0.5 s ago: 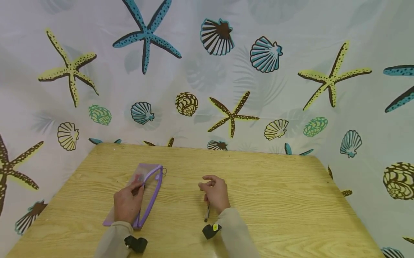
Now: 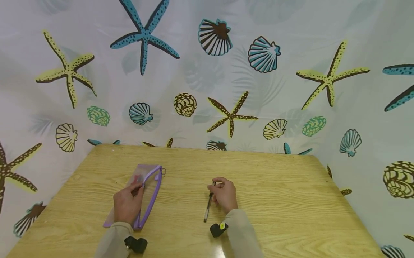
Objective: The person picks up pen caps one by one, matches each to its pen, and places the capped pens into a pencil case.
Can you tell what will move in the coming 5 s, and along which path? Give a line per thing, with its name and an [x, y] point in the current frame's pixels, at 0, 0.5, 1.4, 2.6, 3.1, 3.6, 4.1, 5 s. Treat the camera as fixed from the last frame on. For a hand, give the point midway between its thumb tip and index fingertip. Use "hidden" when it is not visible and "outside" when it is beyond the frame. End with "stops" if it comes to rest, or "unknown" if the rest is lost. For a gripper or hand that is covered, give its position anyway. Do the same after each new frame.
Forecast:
black and clear pen: [210, 201] [210, 203] [214, 202] [214, 201] [213, 201] [211, 201] [200, 201] [178, 201]
right hand: [211, 180] [213, 183] [212, 189] [212, 186] [213, 185] [211, 185] [201, 185] [180, 186]

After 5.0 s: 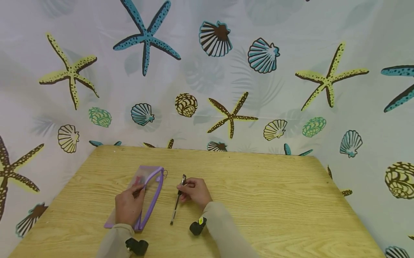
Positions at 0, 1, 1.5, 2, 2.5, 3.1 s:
black and clear pen: [178, 199] [162, 198] [155, 197] [147, 196] [146, 196] hidden
right hand: [181, 184] [167, 182] [162, 182] [157, 181] [160, 181] [165, 183]

